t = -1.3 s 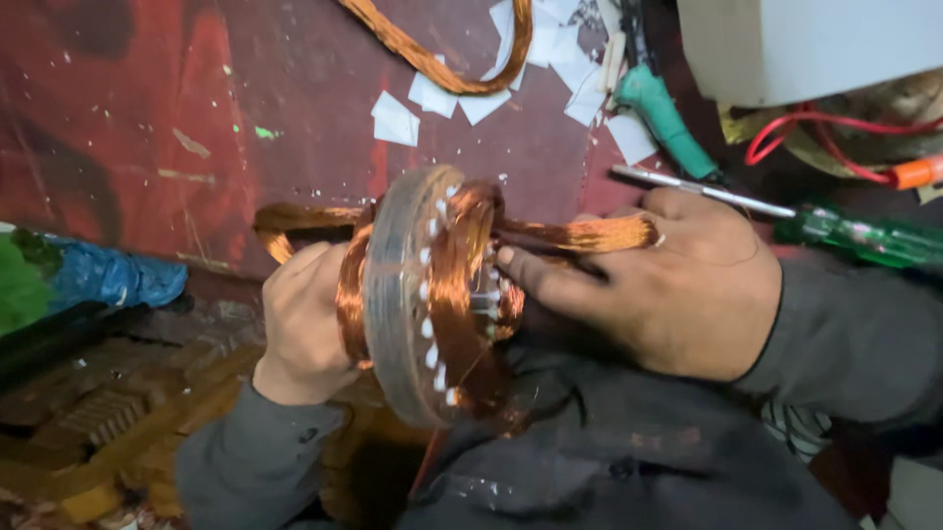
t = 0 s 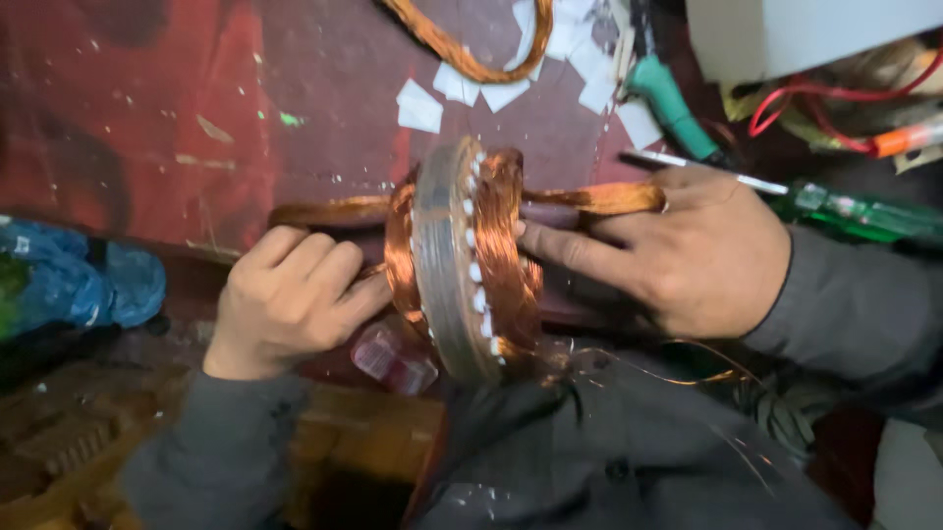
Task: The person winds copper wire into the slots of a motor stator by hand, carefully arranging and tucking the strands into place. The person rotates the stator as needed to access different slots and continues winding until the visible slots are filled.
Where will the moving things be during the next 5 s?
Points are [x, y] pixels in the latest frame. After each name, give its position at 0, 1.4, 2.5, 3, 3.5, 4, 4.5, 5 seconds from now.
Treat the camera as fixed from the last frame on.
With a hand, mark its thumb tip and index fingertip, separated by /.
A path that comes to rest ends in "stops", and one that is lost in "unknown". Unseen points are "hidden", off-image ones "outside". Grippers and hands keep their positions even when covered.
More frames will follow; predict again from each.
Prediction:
motor stator with copper windings: [457, 262] [457, 233] [444, 243] [441, 288] hidden hidden hidden hidden
copper wire coil loop: [317, 215] [284, 188] [282, 199] [262, 250] stops
small white insulation paper piece: hidden hidden hidden hidden [813, 164] [741, 246] [699, 315] [722, 336]
left hand: [361, 266]/[373, 271] [485, 279]/[473, 243] [474, 307]/[454, 258] [440, 451]/[170, 418] [639, 339]/[730, 228] [654, 322]/[799, 266] [705, 396]/[726, 347] [698, 425]/[757, 394]
right hand: [626, 283]/[524, 225] [817, 155]/[801, 99] [602, 78]/[595, 34] [679, 50]/outside [877, 158]/[937, 75] [759, 226]/[828, 180] [727, 315]/[773, 240] [682, 373]/[744, 318]

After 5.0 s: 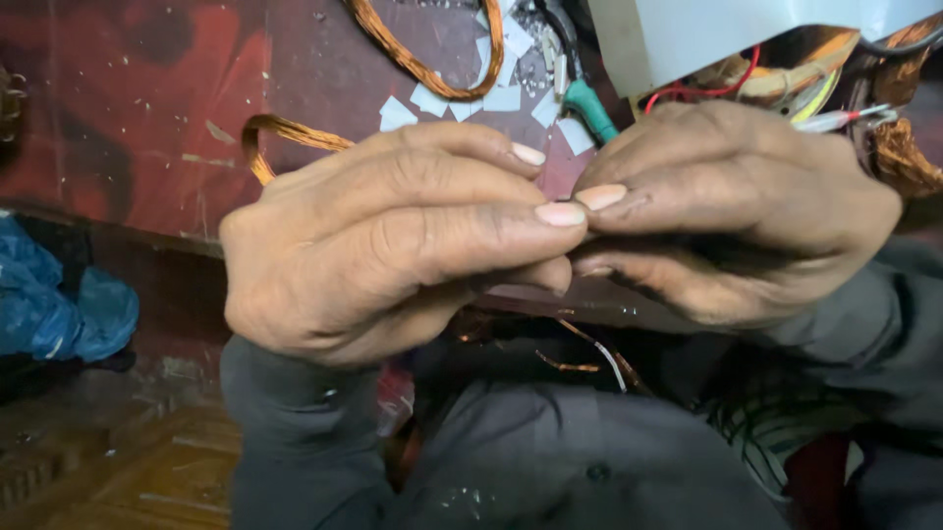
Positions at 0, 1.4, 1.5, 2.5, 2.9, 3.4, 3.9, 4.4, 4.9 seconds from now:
copper wire coil loop: [273, 140] [256, 191] [266, 187] [273, 180] [273, 172] [265, 159] [265, 159] [278, 170] [279, 154]
small white insulation paper piece: [567, 202] [458, 221] [465, 219] hidden hidden hidden hidden hidden hidden
left hand: [561, 273]/[569, 208] [453, 213]/[458, 170] [448, 212]/[454, 174] [468, 203]/[465, 179] [477, 207]/[471, 177] [482, 198]/[474, 178] [485, 224]/[487, 204] [477, 217]/[482, 203] [487, 212]/[487, 202]
right hand: [563, 261]/[576, 185] [490, 246]/[478, 207] [494, 242]/[483, 208] [477, 243]/[489, 201] [483, 262]/[489, 230] [493, 260]/[493, 235] [489, 262]/[494, 241] [495, 260]/[496, 236] [500, 278]/[479, 223]

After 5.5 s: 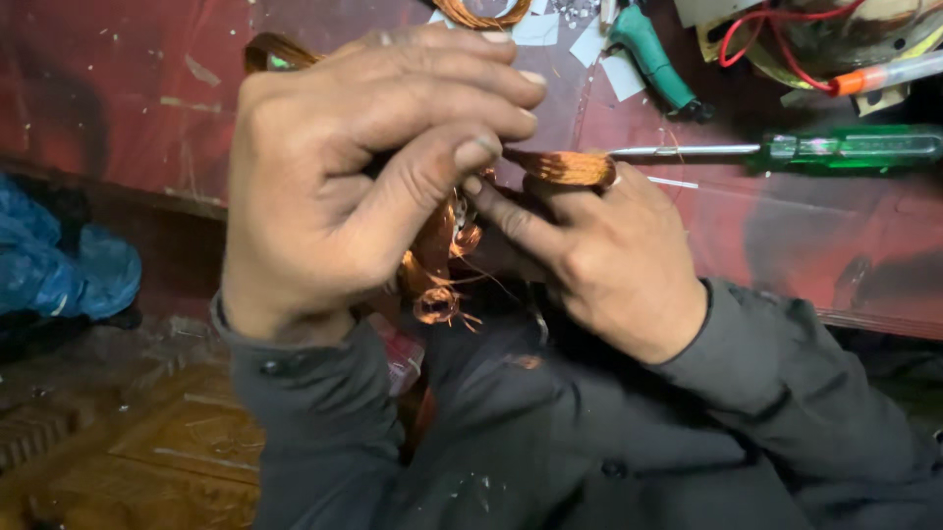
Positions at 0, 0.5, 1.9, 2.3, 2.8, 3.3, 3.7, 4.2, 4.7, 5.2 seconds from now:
motor stator with copper windings: [439, 213] [425, 175] [434, 234] [420, 236] [416, 235] [420, 237] [407, 238] [406, 244] [410, 231] [412, 234]
copper wire coil loop: [273, 53] [541, 128] [270, 181] [264, 180] [271, 202] [257, 202] [256, 192] [248, 200] [244, 191] [252, 190]
left hand: [476, 140]/[495, 127] [388, 59]/[418, 12] [308, 219]/[298, 217] [302, 224]/[286, 216] [271, 248]/[293, 230] [351, 251]/[352, 221] [366, 258]/[369, 236] [340, 276]/[344, 262] [394, 259]/[379, 232] [383, 264]/[381, 243]
right hand: [501, 259]/[470, 193] [462, 310]/[466, 231] [519, 337]/[490, 306] [496, 330]/[477, 288] [492, 333]/[490, 304] [486, 332]/[482, 299] [481, 311]/[465, 272] [479, 310]/[468, 274] [497, 327]/[485, 296] [485, 296]/[473, 262]

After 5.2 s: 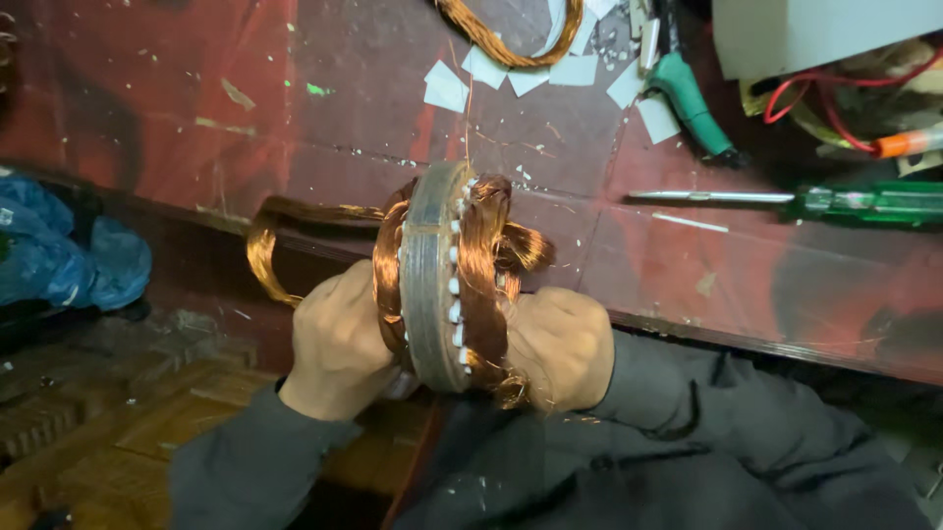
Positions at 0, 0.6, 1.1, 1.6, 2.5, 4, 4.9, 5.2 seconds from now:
motor stator with copper windings: [442, 277] [436, 280] [447, 268] [438, 272] [438, 272] [452, 277] [452, 254] [467, 267]
copper wire coil loop: [283, 236] [263, 253] [268, 258] [278, 245] [277, 223] [270, 230] [268, 204] [274, 203]
left hand: [413, 306]/[413, 289] [451, 250]/[373, 133] [442, 211]/[440, 142] [444, 215]/[448, 149] [441, 216]/[436, 155] [469, 323]/[456, 279] [439, 315]/[440, 262] [415, 289]/[428, 240]
right hand: [512, 337]/[502, 306] [508, 345]/[490, 291] [520, 259]/[544, 205] [582, 206]/[574, 167] [547, 183]/[559, 146] [514, 279]/[514, 232] [609, 247]/[534, 210] [584, 251]/[548, 234]

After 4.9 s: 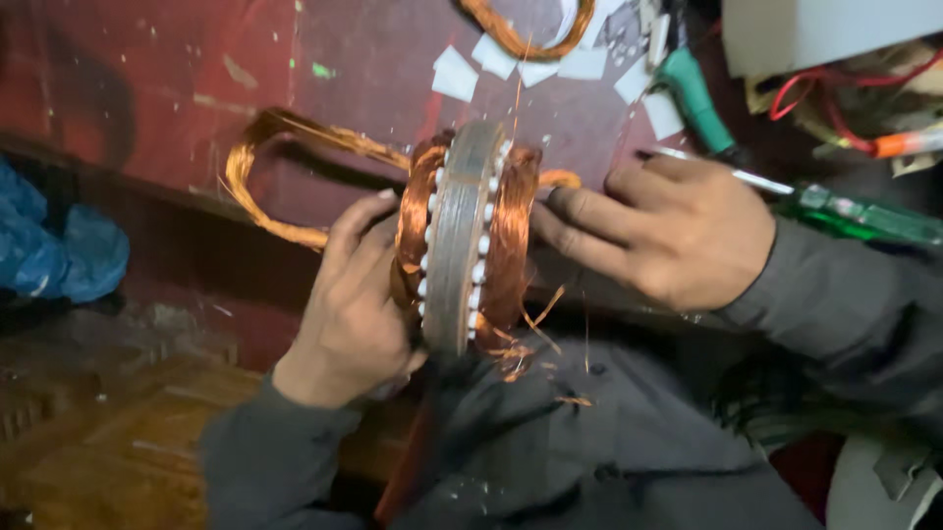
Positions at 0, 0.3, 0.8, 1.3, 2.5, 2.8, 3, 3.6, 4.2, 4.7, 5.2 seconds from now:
motor stator with copper windings: [464, 238] [479, 252] [474, 243] [469, 223] [456, 258] [467, 249] [463, 257] [466, 244] [476, 236] [490, 226] [486, 224]
copper wire coil loop: [283, 177] [289, 176] [303, 150] [299, 134] [289, 179] [285, 169] [272, 166] [276, 180] [287, 176] [291, 158] [292, 152]
left hand: [446, 300]/[453, 245] [423, 274]/[442, 223] [431, 281]/[429, 255] [423, 273]/[416, 258] [380, 284]/[372, 286] [393, 262]/[379, 272] [367, 275]/[395, 231] [454, 306]/[454, 256] [444, 305]/[451, 254] [418, 341]/[420, 275] [431, 315]/[454, 251]
right hand: [617, 239]/[547, 198] [594, 241]/[562, 222] [631, 242]/[616, 207] [636, 215]/[571, 178] [534, 329]/[548, 318] [544, 327]/[562, 318] [558, 335]/[566, 321] [597, 255]/[543, 211] [606, 230]/[544, 193] [614, 215]/[553, 187] [610, 214]/[567, 191]

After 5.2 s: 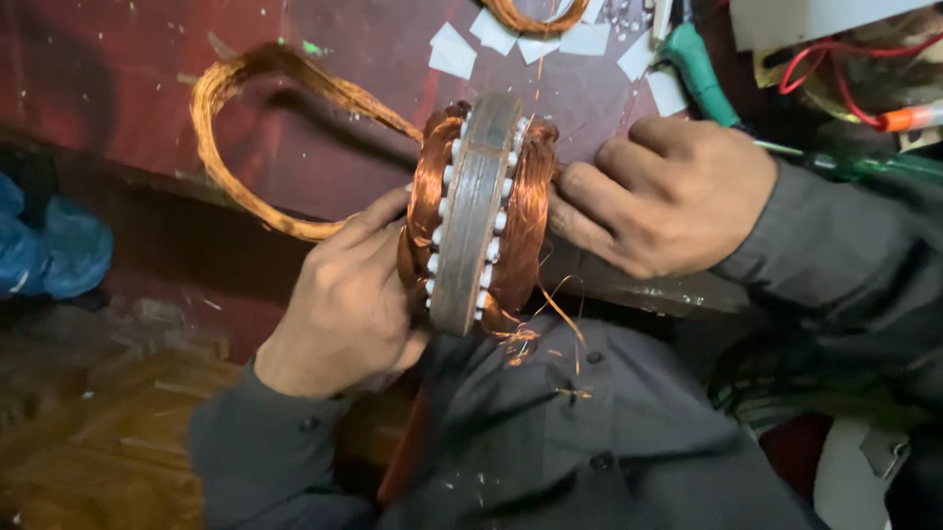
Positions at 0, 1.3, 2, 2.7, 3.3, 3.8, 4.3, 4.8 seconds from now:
motor stator with copper windings: [479, 213] [480, 204] [478, 213] [484, 209] [442, 210] [442, 236] [448, 222] [443, 216]
copper wire coil loop: [280, 140] [277, 149] [283, 156] [287, 163] [283, 179] [277, 182] [270, 190] [262, 192]
left hand: [424, 307]/[446, 240] [421, 321]/[412, 264] [422, 331]/[420, 256] [424, 318]/[424, 243] [424, 318]/[418, 257] [445, 195]/[445, 70] [449, 179]/[458, 83] [444, 158]/[459, 66]
right hand: [602, 203]/[559, 180] [593, 243]/[566, 212] [583, 238]/[566, 213] [630, 184]/[603, 179] [551, 276]/[513, 230] [548, 282]/[496, 230] [542, 289]/[505, 228] [538, 290]/[508, 230]

